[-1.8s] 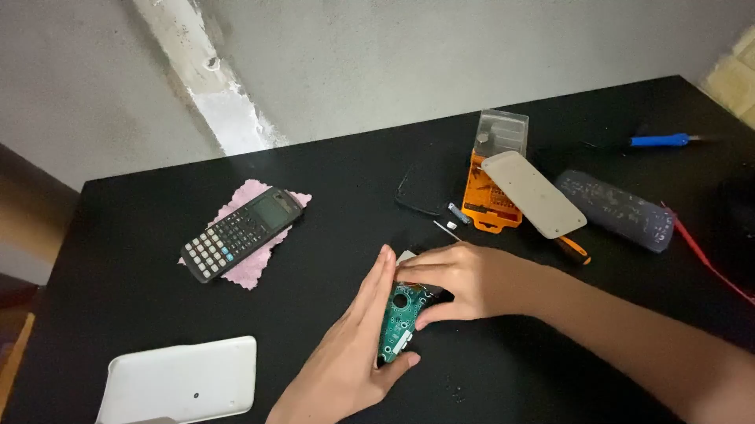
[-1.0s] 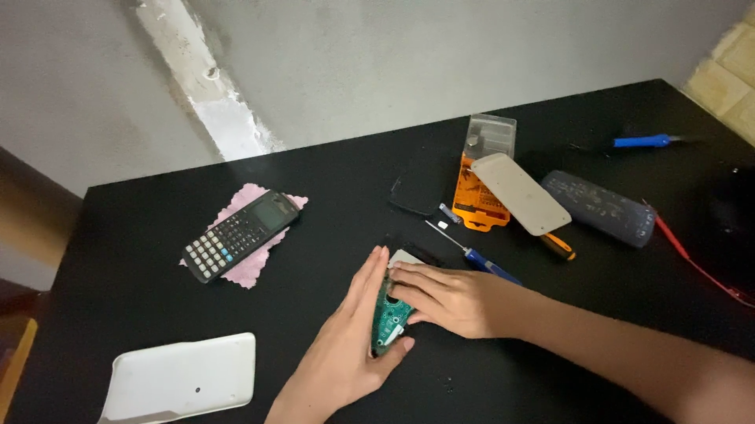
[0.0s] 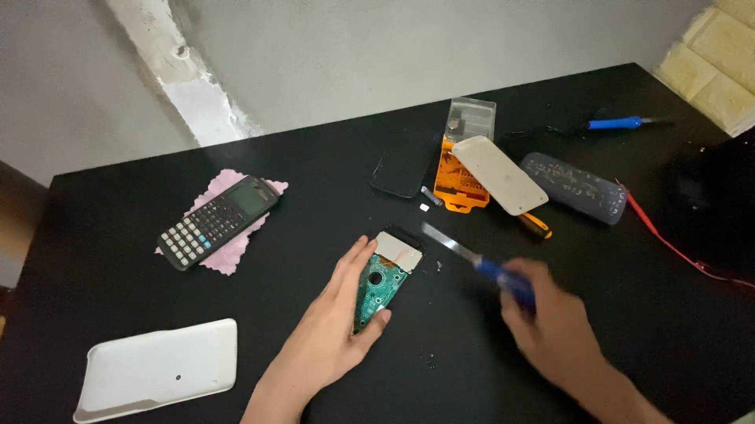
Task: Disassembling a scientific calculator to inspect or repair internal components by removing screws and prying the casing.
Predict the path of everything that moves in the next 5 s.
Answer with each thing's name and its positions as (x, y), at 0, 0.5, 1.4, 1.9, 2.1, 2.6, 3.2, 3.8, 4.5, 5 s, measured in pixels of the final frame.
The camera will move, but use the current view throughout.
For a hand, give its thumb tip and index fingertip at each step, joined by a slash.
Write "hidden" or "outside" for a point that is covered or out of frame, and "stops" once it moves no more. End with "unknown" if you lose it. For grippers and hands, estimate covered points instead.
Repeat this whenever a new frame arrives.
opened calculator with green circuit board: (377, 281) (377, 280) (383, 270) stops
blue-handled screwdriver: (491, 270) (465, 321) (446, 326) (447, 325) (445, 325) (458, 306) (459, 293) (445, 304) (447, 293) (466, 287)
left hand: (389, 310)/(374, 242) (389, 310)/(374, 244) (406, 294)/(375, 246) (406, 293)/(376, 247) (406, 295)/(377, 245) (404, 297)/(381, 245) (403, 286)/(405, 245) (403, 290)/(405, 242) (403, 288)/(402, 241) (396, 290)/(392, 242)
right hand: (503, 305)/(508, 267) (476, 346)/(469, 308) (449, 350)/(455, 326) (448, 348)/(453, 329) (446, 350)/(451, 326) (461, 325)/(450, 289) (463, 308)/(446, 278) (454, 329)/(434, 294) (458, 316)/(428, 287) (481, 311)/(453, 277)

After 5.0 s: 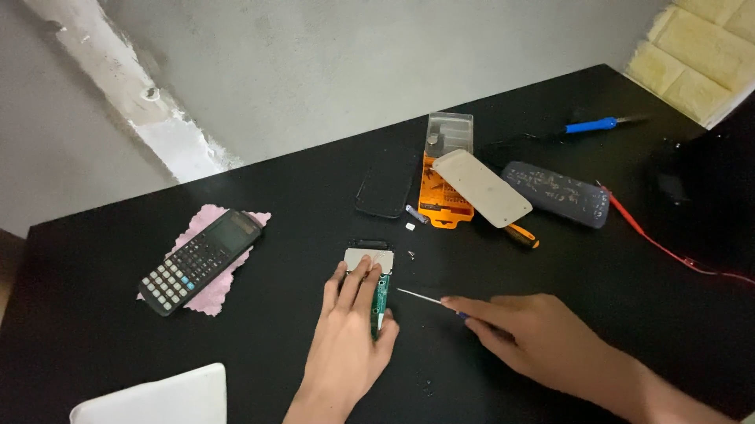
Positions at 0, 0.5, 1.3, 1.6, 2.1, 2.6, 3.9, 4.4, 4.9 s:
blue-handled screwdriver: (455, 309) (450, 308) (436, 301) (436, 296) (431, 293) (428, 291) (419, 288) (440, 301) (437, 302)
right hand: (473, 331)/(442, 299) (457, 320)/(428, 299) (463, 318)/(424, 297) (457, 315)/(420, 292) (467, 305)/(420, 288) (466, 297)/(414, 288) (455, 285)/(409, 282) (458, 321)/(426, 295) (448, 317)/(419, 295)

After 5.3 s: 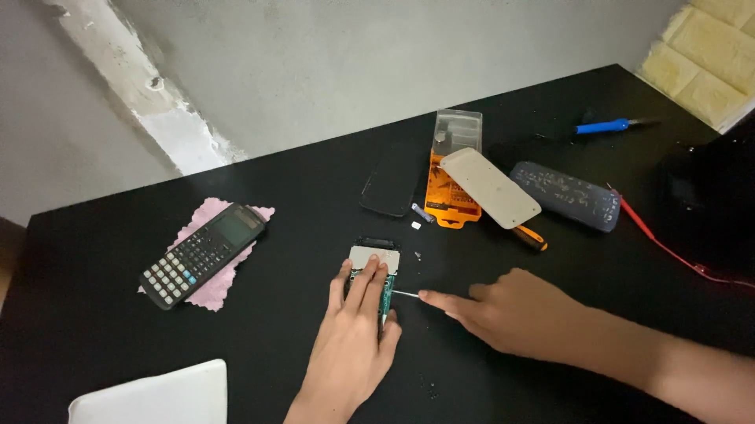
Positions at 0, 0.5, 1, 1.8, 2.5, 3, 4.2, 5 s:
blue-handled screwdriver: (441, 303) (438, 297) (443, 299) (490, 291) (486, 285) stops
left hand: (390, 314)/(383, 267) (390, 313)/(383, 266) (390, 317)/(383, 267) (385, 307)/(374, 257) (383, 305)/(376, 256) (384, 305)/(367, 244) (387, 302)/(354, 240) (388, 312)/(330, 234)
right hand: (462, 321)/(423, 294) (470, 311)/(420, 293) (456, 315)/(422, 292) (438, 316)/(422, 292) (403, 309)/(408, 303) (392, 266)/(390, 278) (393, 271)/(395, 291) (391, 270)/(386, 293)

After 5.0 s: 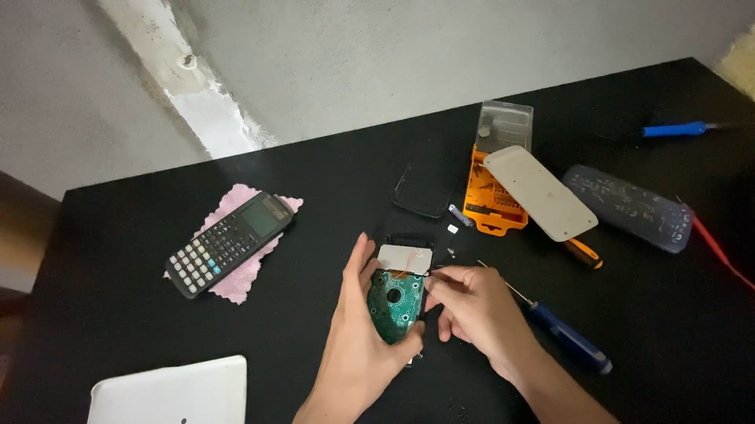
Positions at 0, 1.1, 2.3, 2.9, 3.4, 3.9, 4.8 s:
opened calculator with green circuit board: (398, 297) (401, 295) (400, 302) (396, 305) (394, 305) (388, 305) (405, 316)
left hand: (420, 329)/(362, 238) (367, 287)/(384, 258) (370, 293)/(388, 268) (368, 294)/(386, 271) (364, 295)/(379, 270) (359, 294)/(378, 270) (382, 292)/(396, 271)
right hand: (425, 280)/(418, 305) (434, 278)/(420, 288) (435, 294)/(430, 234) (428, 298)/(407, 278) (422, 304)/(397, 281) (420, 306)/(397, 279) (436, 313)/(420, 270)

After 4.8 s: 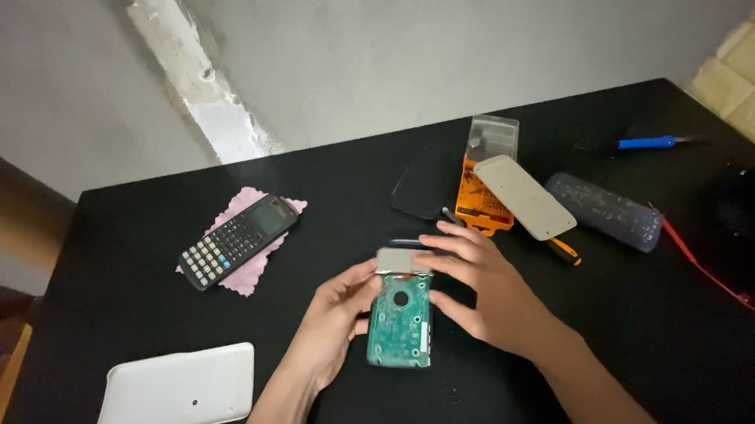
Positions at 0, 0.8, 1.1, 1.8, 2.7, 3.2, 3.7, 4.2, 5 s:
opened calculator with green circuit board: (401, 302) (367, 285) (374, 288) (372, 303) (366, 315) (366, 317) (366, 313) (370, 316) (365, 322)
blue-handled screwdriver: hidden (526, 305) (528, 310) (473, 360) (458, 359) (457, 361) (458, 359) (449, 356) (443, 349)
left hand: (381, 280)/(393, 264) (335, 275)/(338, 267) (339, 286)/(338, 279) (344, 329)/(369, 261) (372, 364)/(348, 290) (400, 366)/(371, 275) (403, 348)/(366, 277) (393, 338)/(372, 284) (398, 342)/(374, 285)
right hand: (429, 298)/(415, 259) (520, 331)/(533, 286) (523, 327)/(527, 298) (475, 379)/(463, 351) (460, 374)/(452, 350) (459, 378)/(450, 349) (466, 394)/(454, 345) (453, 375)/(446, 344) (447, 362)/(434, 337)

